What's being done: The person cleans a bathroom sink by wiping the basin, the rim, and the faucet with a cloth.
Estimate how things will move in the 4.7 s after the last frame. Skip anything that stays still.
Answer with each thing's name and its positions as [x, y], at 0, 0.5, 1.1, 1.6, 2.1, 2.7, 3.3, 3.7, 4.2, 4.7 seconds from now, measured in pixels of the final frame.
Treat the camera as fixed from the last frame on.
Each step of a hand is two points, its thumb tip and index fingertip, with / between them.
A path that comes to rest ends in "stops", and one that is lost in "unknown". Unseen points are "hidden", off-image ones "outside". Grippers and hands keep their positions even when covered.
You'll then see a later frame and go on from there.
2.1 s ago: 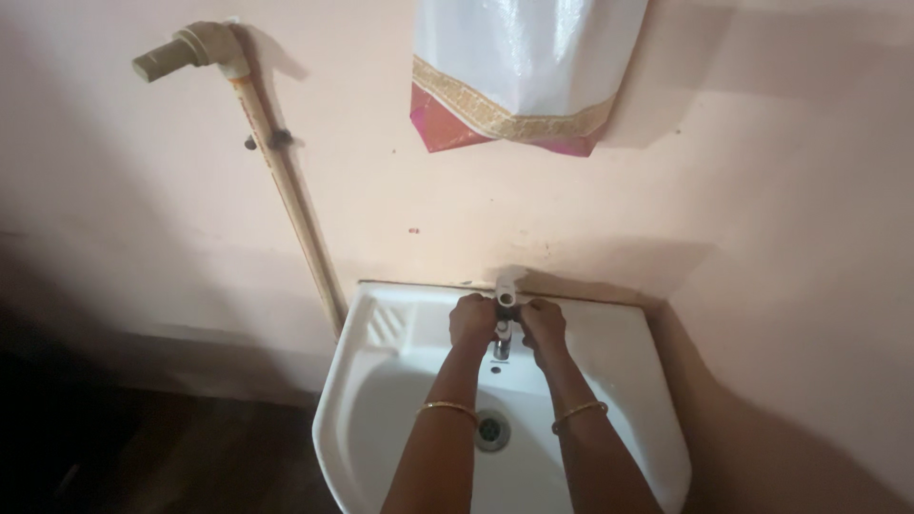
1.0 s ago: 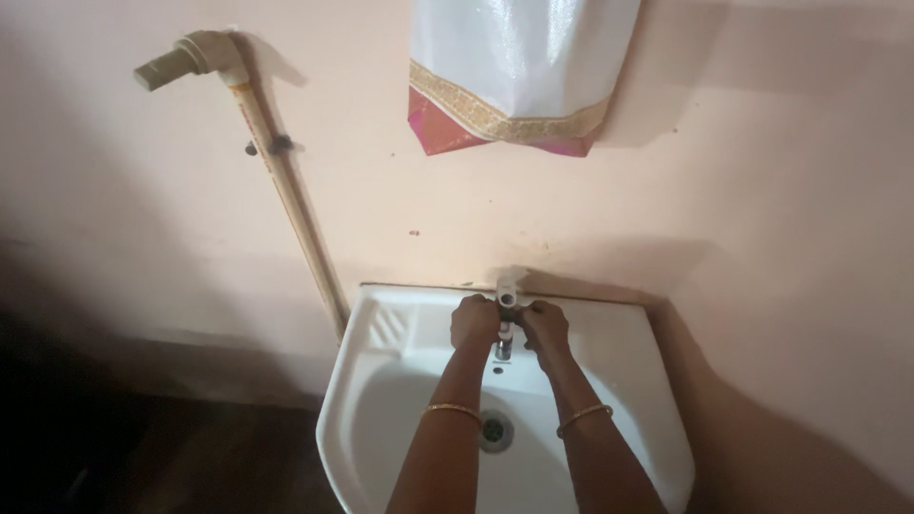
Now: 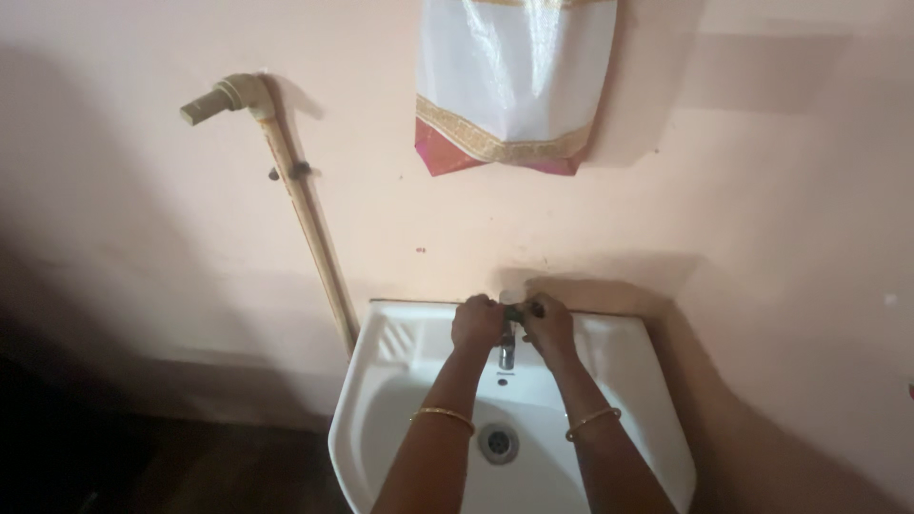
dark green scrubbing cloth: [513, 311] [509, 303] [511, 307] [509, 297] [507, 315] [508, 325] [506, 335] [505, 396] [516, 340] [517, 335]
left hand: [500, 304]/[496, 308] [495, 295]/[490, 300] [496, 297]/[492, 303] [494, 288]/[490, 293] [494, 307]/[487, 315] [487, 326]/[489, 325] [489, 331]/[489, 336] [479, 418]/[481, 409] [493, 329]/[488, 343] [494, 325]/[483, 341]
right hand: [521, 303]/[523, 306] [520, 302]/[519, 300] [516, 299]/[523, 304] [514, 289]/[522, 292] [515, 309]/[522, 313] [517, 324]/[518, 316] [513, 330]/[516, 335] [522, 391]/[520, 394] [524, 336]/[521, 342] [523, 327]/[521, 334]

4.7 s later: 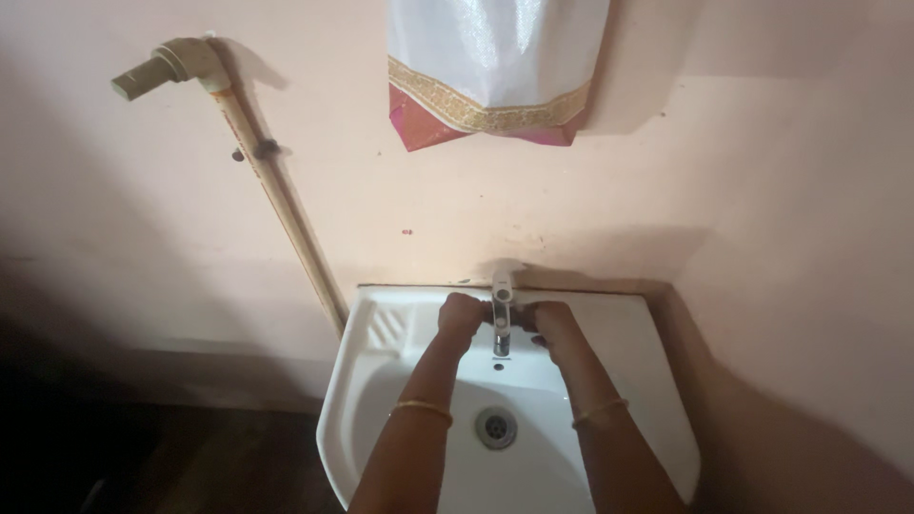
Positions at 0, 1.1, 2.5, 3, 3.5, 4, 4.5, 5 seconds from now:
dark green scrubbing cloth: [514, 316] [507, 313] [489, 305] [489, 312] [487, 308] [510, 326] [513, 317] [562, 335]
left hand: [490, 306]/[479, 323] [476, 310]/[483, 311] [490, 337]/[469, 288] [489, 334]/[483, 297] [488, 337]/[478, 291] [486, 331]/[487, 303] [487, 326]/[474, 296] [447, 361]/[436, 321]
right hand: [519, 307]/[518, 314] [512, 315]/[508, 305] [535, 270]/[491, 291] [529, 276]/[500, 289] [539, 276]/[506, 284] [506, 337]/[507, 308] [504, 316]/[509, 306] [561, 346]/[554, 329]

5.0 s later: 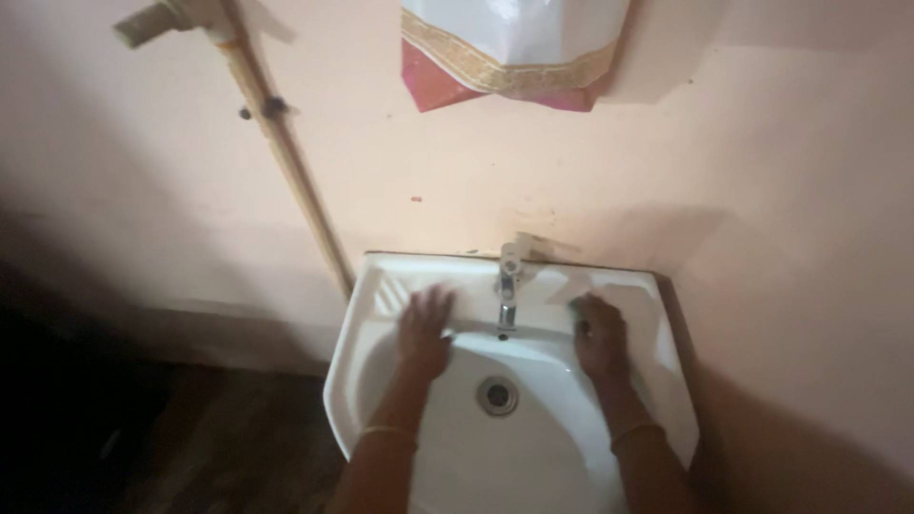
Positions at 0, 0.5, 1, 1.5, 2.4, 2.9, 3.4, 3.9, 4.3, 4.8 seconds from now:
dark green scrubbing cloth: [577, 310] [552, 308] [500, 303] [447, 299] [374, 274] [379, 290] [371, 288] hidden hidden hidden
left hand: [458, 331]/[449, 291] [398, 392]/[386, 335] [394, 394]/[376, 349] [387, 391]/[381, 347] [389, 387]/[387, 355] [391, 390]/[390, 362] [379, 389]/[381, 359] [323, 379]/[321, 370] [321, 392]/[321, 394] [316, 407]/[315, 410]
right hand: [575, 321]/[569, 304] [558, 323]/[550, 306] [505, 333]/[495, 302] [457, 328]/[439, 297] [393, 301]/[361, 276] [404, 315]/[366, 293] [385, 320]/[356, 288] [317, 411]/[313, 420] [322, 435]/[312, 418] [416, 510]/[386, 498]

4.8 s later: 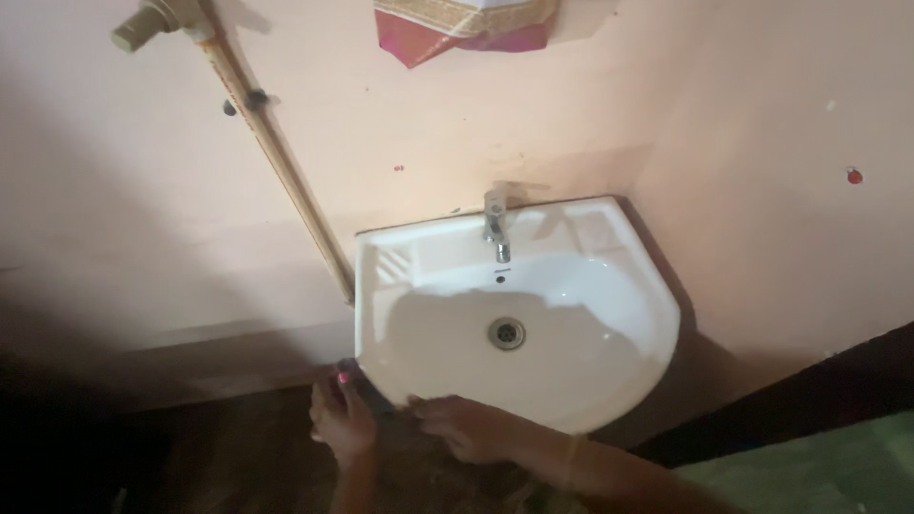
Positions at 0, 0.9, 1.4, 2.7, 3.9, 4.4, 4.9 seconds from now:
left hand: [343, 372]/[341, 379] [337, 384]/[330, 385] [330, 383]/[329, 381] [400, 350]/[376, 317] [403, 356]/[375, 310] [404, 359]/[375, 313] [423, 366]/[391, 328]
right hand: [454, 434]/[426, 432] [400, 435]/[375, 390] [409, 432]/[384, 379] [514, 444]/[494, 394] [430, 454]/[431, 392] [611, 374]/[611, 338] [468, 419]/[477, 413]

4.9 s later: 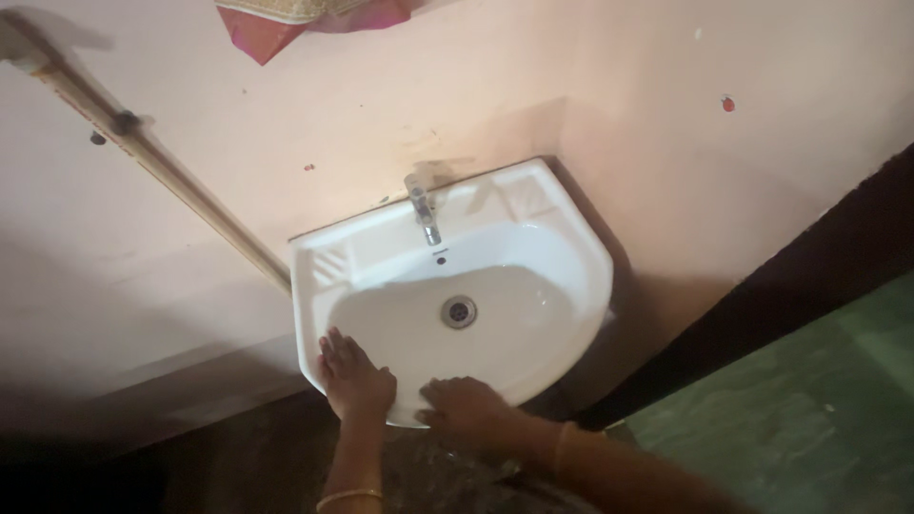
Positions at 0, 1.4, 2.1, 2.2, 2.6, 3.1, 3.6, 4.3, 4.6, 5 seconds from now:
dark green scrubbing cloth: hidden [586, 234] [538, 182] [551, 183] [502, 197] [483, 204] [476, 202] [530, 171] [494, 183] [556, 168]
left hand: [383, 367]/[343, 335] [555, 376]/[536, 358] [538, 376]/[544, 367] [540, 373]/[546, 361] [444, 363]/[418, 347] [401, 366]/[369, 352] [407, 367]/[385, 360] [400, 367]/[391, 373] [399, 369]/[391, 373] [402, 371]/[391, 380]
right hand: [422, 416]/[437, 406] [559, 288]/[582, 236] [506, 210]/[535, 173] [519, 212]/[548, 180] [486, 226]/[500, 193] [475, 238]/[480, 205] [469, 239]/[479, 204] [499, 196]/[523, 164] [460, 220]/[494, 176] [521, 205]/[547, 167]

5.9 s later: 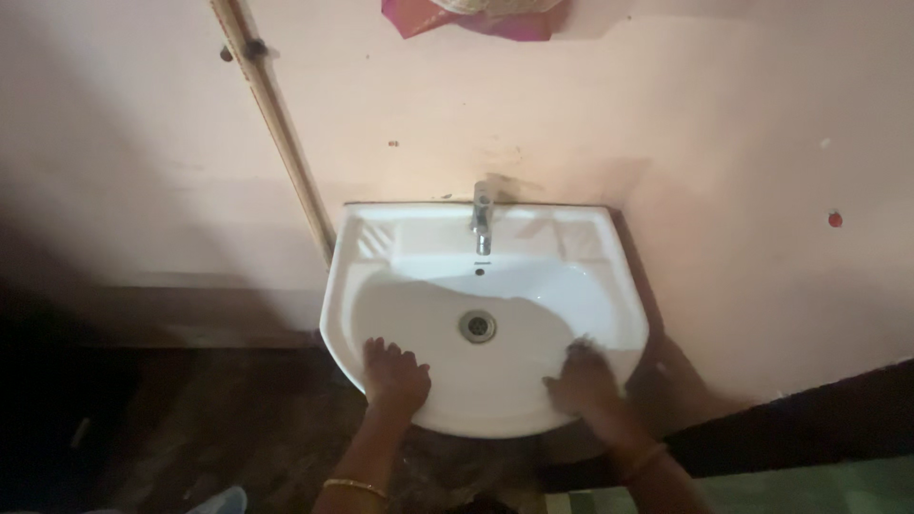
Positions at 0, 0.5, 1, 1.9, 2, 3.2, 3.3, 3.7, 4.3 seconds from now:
dark green scrubbing cloth: [581, 350] [532, 355] [509, 361] [465, 373] [555, 326] [479, 410] [466, 397] [527, 363] [531, 356]
left hand: [424, 364]/[405, 359] [428, 362]/[410, 359] [424, 365]/[416, 371] [425, 364]/[406, 367] [424, 364]/[410, 365] [431, 366]/[412, 364] [443, 366]/[435, 364] [513, 404]/[505, 384] [489, 387]/[466, 373]
right hand: [546, 379]/[575, 346] [518, 381]/[528, 341] [406, 407]/[414, 362] [469, 402]/[473, 362] [541, 363]/[544, 321] [480, 414]/[491, 417] [465, 405]/[466, 402] [526, 373]/[516, 375] [523, 367]/[529, 364]

